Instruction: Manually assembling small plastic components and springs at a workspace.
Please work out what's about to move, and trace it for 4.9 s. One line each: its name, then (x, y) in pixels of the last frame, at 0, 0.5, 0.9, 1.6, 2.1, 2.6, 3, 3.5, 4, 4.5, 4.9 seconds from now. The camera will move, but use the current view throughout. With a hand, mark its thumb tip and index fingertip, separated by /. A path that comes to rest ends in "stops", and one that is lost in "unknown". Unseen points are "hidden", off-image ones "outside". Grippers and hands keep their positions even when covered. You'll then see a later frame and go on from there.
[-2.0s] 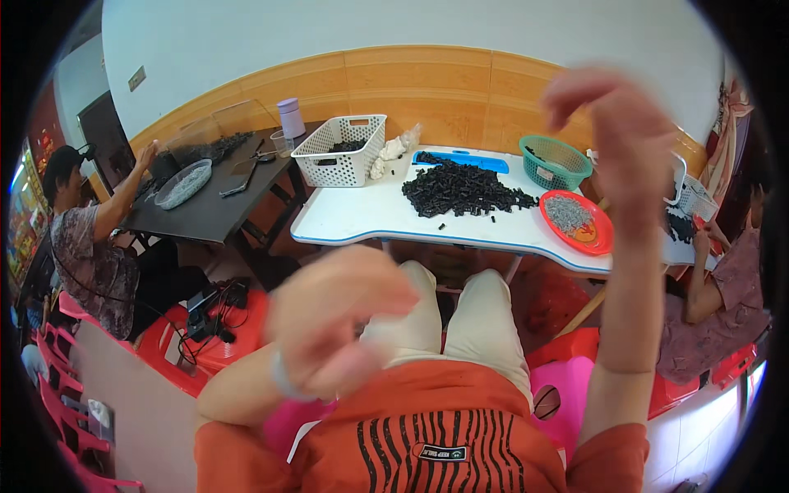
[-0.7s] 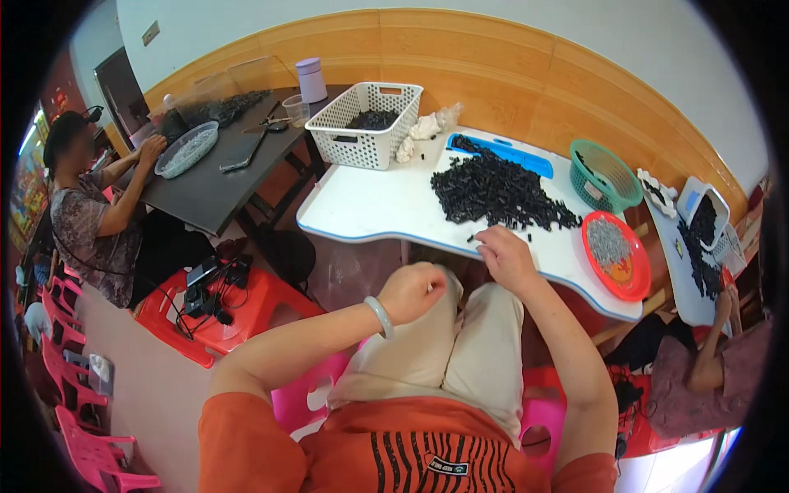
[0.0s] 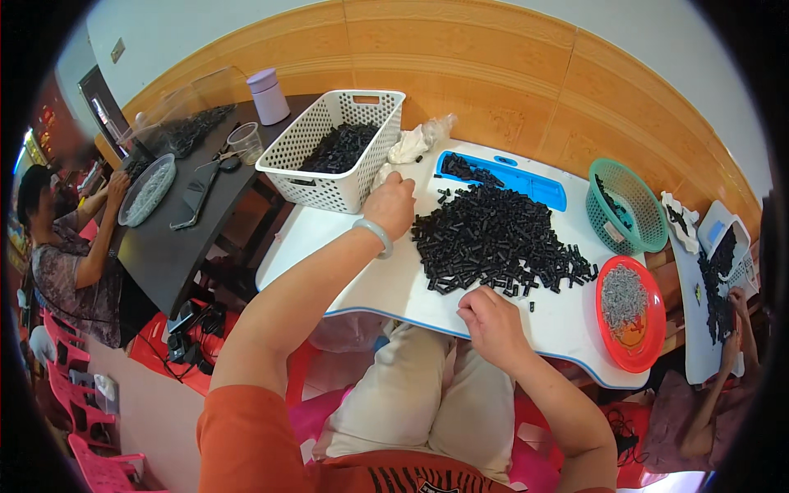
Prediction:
small black plastic tube: (468, 309) (478, 305) (487, 301) (459, 373) (462, 379) (455, 372) (439, 338) (401, 291) (404, 291) stops
black plastic sleeve: hidden hidden hidden hidden hidden hidden hidden hidden (516, 283) (435, 347) (417, 356)
left hand: (409, 203)/(408, 194) (406, 209)/(406, 209) (397, 251)/(401, 243) (429, 389)/(439, 364) (439, 388)/(449, 385) (452, 384)/(447, 374) (439, 344)/(437, 336) (395, 297)/(396, 290) (397, 299)/(397, 284) (419, 366)/(417, 331) (414, 365)/(419, 344)
right hand: (462, 316)/(465, 312) (459, 317)/(464, 312) (487, 306)/(488, 297) (452, 373)/(443, 370) (525, 326)/(524, 321) (524, 310)/(526, 304) (526, 306)/(525, 301) (510, 294)/(510, 284) (523, 283)/(518, 277) (451, 346)/(432, 338) (444, 347)/(427, 338)

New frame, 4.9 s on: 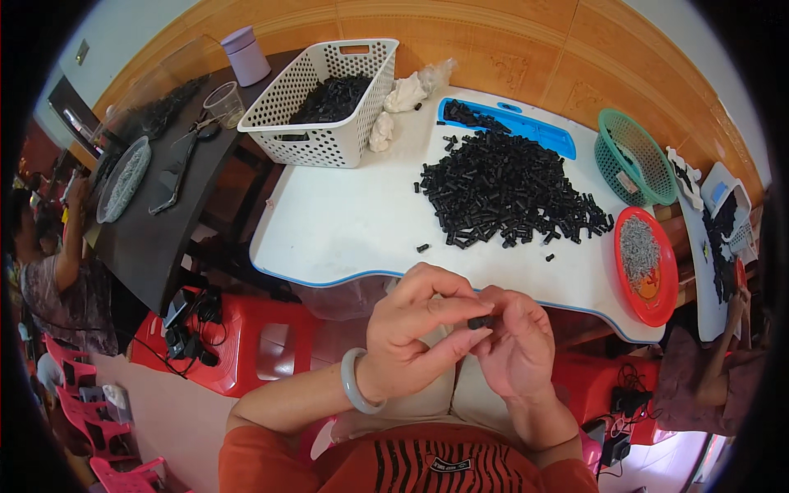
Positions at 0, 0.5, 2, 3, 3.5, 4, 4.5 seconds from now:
black plastic sleeve: (478, 323) (490, 326) (513, 296) (515, 320) (510, 315) (501, 316) (508, 319)
left hand: (474, 335)/(484, 309) (471, 319)/(494, 317) (519, 302)/(516, 304) (522, 328)/(520, 318) (515, 324)/(515, 314) (507, 324)/(505, 315) (512, 326)/(512, 318)
right hand: (508, 309)/(486, 300) (566, 315)/(648, 253) (591, 266)/(601, 260) (645, 278)/(648, 279) (651, 276)/(650, 276) (647, 263)/(649, 256) (656, 273)/(658, 268)

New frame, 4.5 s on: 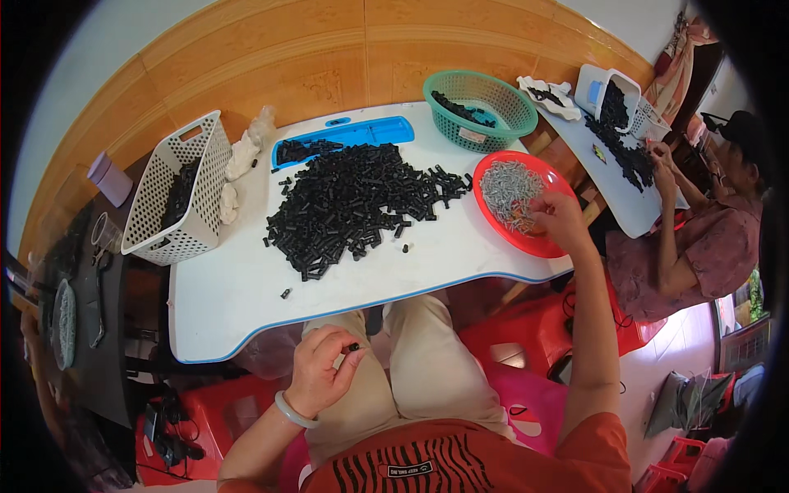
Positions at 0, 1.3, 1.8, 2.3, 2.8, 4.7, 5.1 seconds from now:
black plastic sleeve: (351, 349) (359, 343) (356, 348) (353, 347) (355, 357) (337, 390) (342, 381)
small metal spring: hidden hidden hidden (517, 216) (519, 203) (338, 390) (344, 381)
left hand: (361, 353)/(355, 347) (367, 349)/(361, 342) (364, 354)/(356, 346) (364, 354)/(354, 348) (363, 364)/(355, 358) (353, 403)/(334, 396) (356, 390)/(339, 386)
right hand: (535, 217)/(535, 212) (523, 224)/(522, 218) (524, 218)/(523, 212) (521, 221)/(523, 218) (521, 212)/(521, 211) (398, 275)/(386, 264) (406, 259)/(399, 254)

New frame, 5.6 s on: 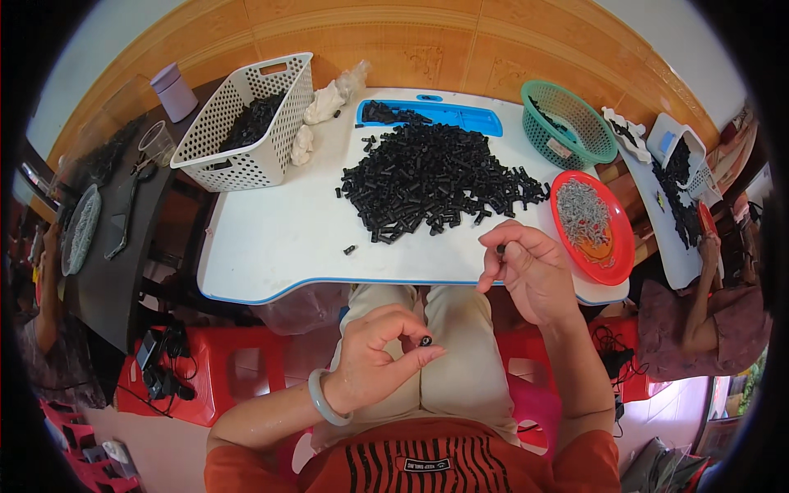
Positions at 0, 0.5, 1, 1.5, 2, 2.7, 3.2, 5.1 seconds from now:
black plastic sleeve: (424, 341) (422, 346) (410, 349) (413, 353) (415, 351) (428, 365) (422, 368) (412, 363)
small black plastic tube: (501, 249) (491, 276) (469, 301) (446, 326) (432, 353) (441, 358) (425, 365) (420, 354)
small metal spring: (427, 341) (423, 348) (411, 349) (414, 353) (416, 351) (430, 365) hidden hidden
left hand: (438, 355)/(423, 345) (432, 358)/(420, 350) (419, 362)/(409, 351) (428, 371)/(413, 356) (427, 366)/(416, 350) (438, 384)/(421, 371) (432, 382)/(408, 375) (421, 371)/(397, 370)
right hand: (507, 247)/(485, 241) (499, 264)/(475, 271) (433, 347)/(416, 341) (452, 317)/(438, 325) (443, 354)/(431, 346) (444, 368)/(429, 349) (430, 375)/(417, 358) (432, 352)/(416, 347)

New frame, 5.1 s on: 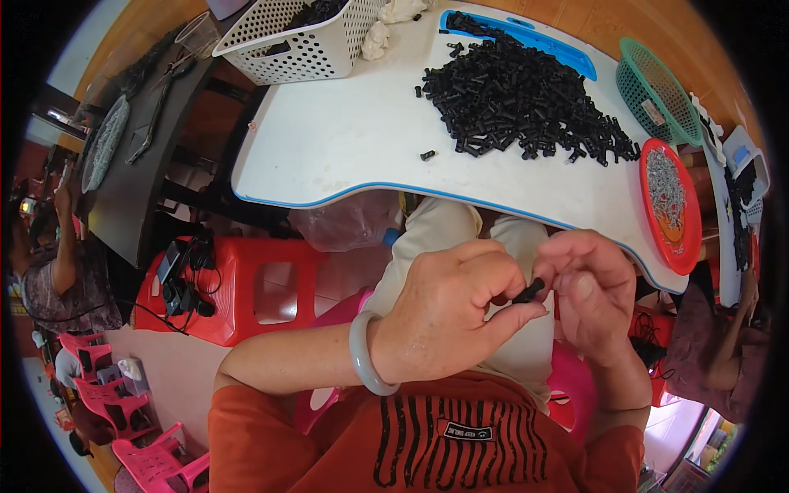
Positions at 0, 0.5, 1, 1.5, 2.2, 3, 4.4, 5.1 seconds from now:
left hand: (529, 310)/(503, 303) (527, 307)/(506, 305) (503, 297)/(484, 294) (503, 272)/(490, 273) (421, 168)/(398, 129) (401, 162)/(400, 153) (439, 103)/(433, 118) (533, 45)/(527, 57)
right hand: (566, 285)/(540, 274) (526, 286)/(507, 304) (509, 285)/(497, 282) (507, 256)/(499, 266) (447, 122)/(441, 131) (469, 73)/(469, 61) (579, 133)/(584, 120) (580, 122)/(584, 78)

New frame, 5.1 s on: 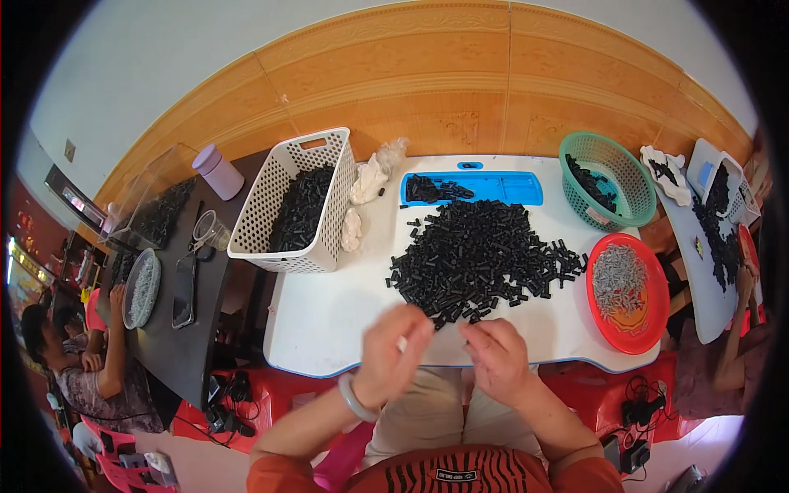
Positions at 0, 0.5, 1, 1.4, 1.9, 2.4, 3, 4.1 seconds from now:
small black plastic piece: (381, 192) hidden hidden hidden (484, 384) (479, 384) (473, 384) (492, 421)
left hand: (422, 326)/(422, 330) (391, 191)/(385, 183) (396, 198)/(392, 199) (440, 276)/(441, 261) (493, 397)/(495, 381) (506, 404)/(505, 394) (497, 396)/(492, 388) (491, 440)/(494, 424)
right hand: (466, 350)/(459, 334) (497, 319)/(501, 312) (500, 327)/(503, 321) (514, 323)/(519, 317) (567, 324)/(573, 315) (628, 331)/(632, 325) (633, 318)/(632, 311) (504, 427)/(501, 417)

